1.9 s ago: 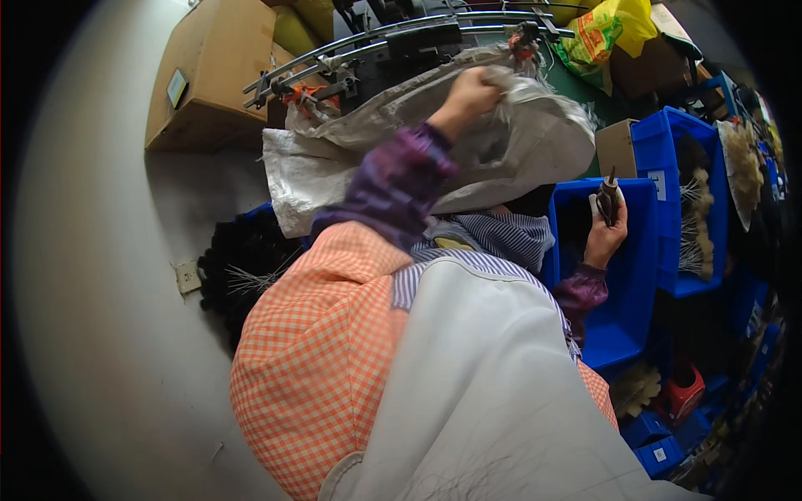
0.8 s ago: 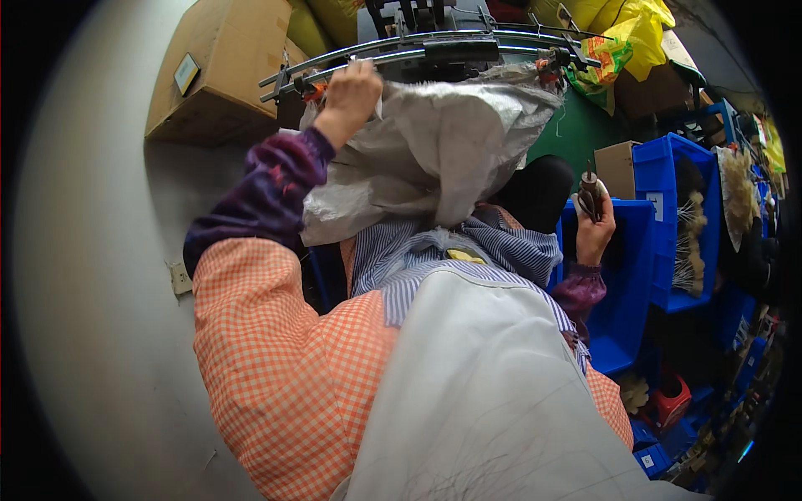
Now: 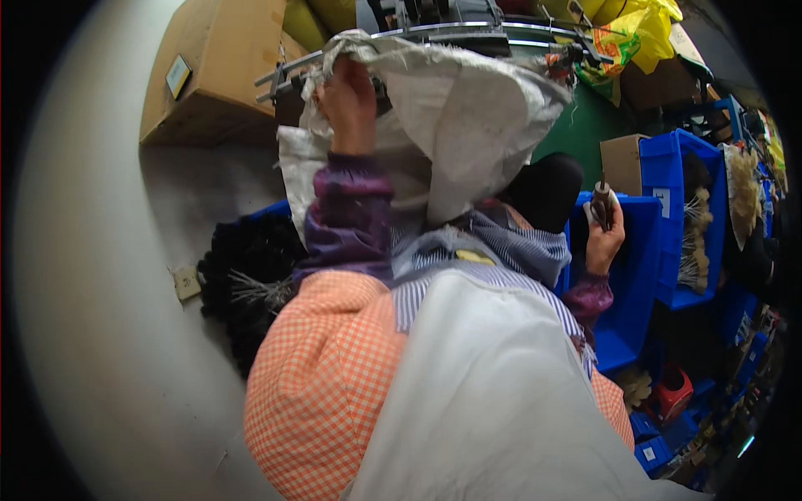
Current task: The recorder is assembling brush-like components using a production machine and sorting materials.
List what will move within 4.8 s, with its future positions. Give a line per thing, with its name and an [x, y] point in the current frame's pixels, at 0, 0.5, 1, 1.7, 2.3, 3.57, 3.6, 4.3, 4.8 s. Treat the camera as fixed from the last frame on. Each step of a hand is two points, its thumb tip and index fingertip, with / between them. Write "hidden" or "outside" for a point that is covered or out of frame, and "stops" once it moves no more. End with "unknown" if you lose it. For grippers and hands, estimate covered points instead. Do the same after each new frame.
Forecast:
white woven sack: [445, 132] [454, 139] [464, 142] [453, 136] [452, 142] [397, 143] stops
small brown oil can: [603, 207] [591, 204] [592, 209] [584, 202] [607, 220] [444, 99] [443, 98] [426, 86] [423, 91]
left hand: [341, 62]/[342, 58] [387, 66]/[389, 64] [415, 60]/[415, 53] [384, 51]/[377, 55] [372, 52]/[365, 51] [461, 168]/[460, 155] [460, 168]/[459, 158] [455, 167]/[452, 160] [451, 156]/[450, 150]
right hand: [591, 210]/[605, 192] [581, 206]/[597, 189] [583, 212]/[598, 193] [577, 204]/[592, 186] [594, 218]/[612, 204] [442, 90]/[436, 90] [442, 88]/[435, 88] [435, 67]/[421, 69] [432, 72]/[420, 79]

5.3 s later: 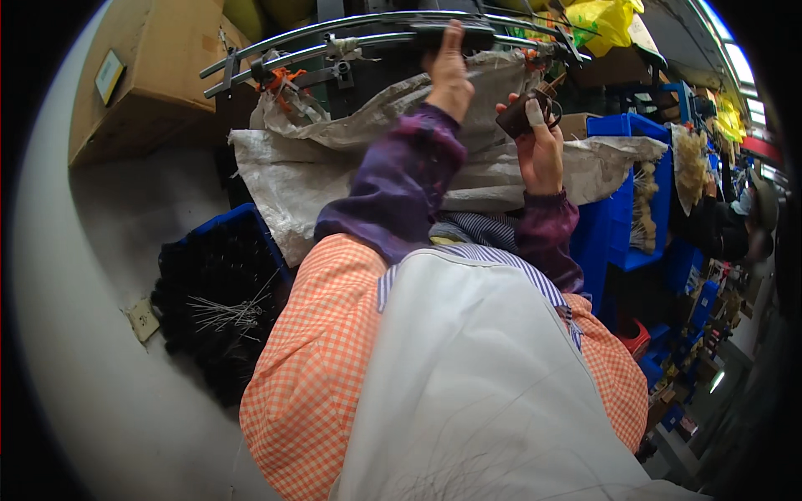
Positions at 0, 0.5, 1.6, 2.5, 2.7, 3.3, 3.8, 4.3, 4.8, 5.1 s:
small brown oil can: [523, 115] [535, 102] [499, 39] [603, 122] [608, 147] [615, 168] [545, 126] [402, 116] [179, 94] [183, 68]
black sliding machine carriage: [456, 36] [461, 38] [403, 38] [486, 39] [397, 39] [408, 38] [507, 41] stops
left hand: [453, 26]/[453, 31] [472, 28]/[457, 30] [403, 31]/[397, 38] [491, 32]/[474, 28] [395, 30]/[388, 34] [405, 29]/[395, 35] [490, 68]/[474, 68] [388, 135]/[392, 119] [163, 43]/[166, 41] [174, 45]/[168, 47]
right hand: [536, 104]/[523, 95] [537, 93]/[534, 84] [509, 43]/[494, 21] [592, 126]/[611, 109] [599, 151]/[618, 136] [603, 174]/[620, 159] [535, 133]/[550, 109] [398, 126]/[391, 96] [444, 114]/[448, 81] [463, 151]/[464, 127]

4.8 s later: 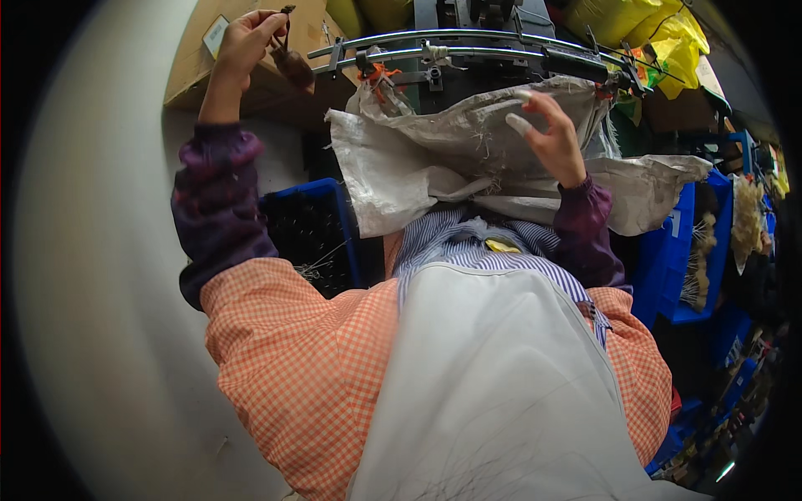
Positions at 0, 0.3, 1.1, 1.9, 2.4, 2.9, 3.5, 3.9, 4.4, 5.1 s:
white woven sack: [476, 160] [476, 160] [476, 160] [476, 165] [486, 162] [496, 159] [506, 170] [501, 165] [506, 158] [461, 167]
small brown oil can: [292, 65] [292, 48] [329, 50] hidden hidden hidden hidden hidden hidden hidden
left hand: [283, 20]/[285, 20] [286, 27]/[279, 28] [334, 37]/[332, 34] [325, 35]/[321, 35] [424, 138]/[430, 126] [468, 131]/[459, 105] [470, 131]/[471, 127] [468, 137]/[469, 126] [464, 192]/[453, 169] [321, 239]/[327, 228]
right hand: [514, 121]/[519, 94] [530, 160]/[533, 140] [540, 173]/[541, 161] [605, 185]/[612, 173] [632, 182]/[671, 192] [633, 225]/[643, 213] [638, 256]/[647, 254] [656, 247]/[681, 258] [590, 173]/[600, 153] [567, 182]/[580, 169]

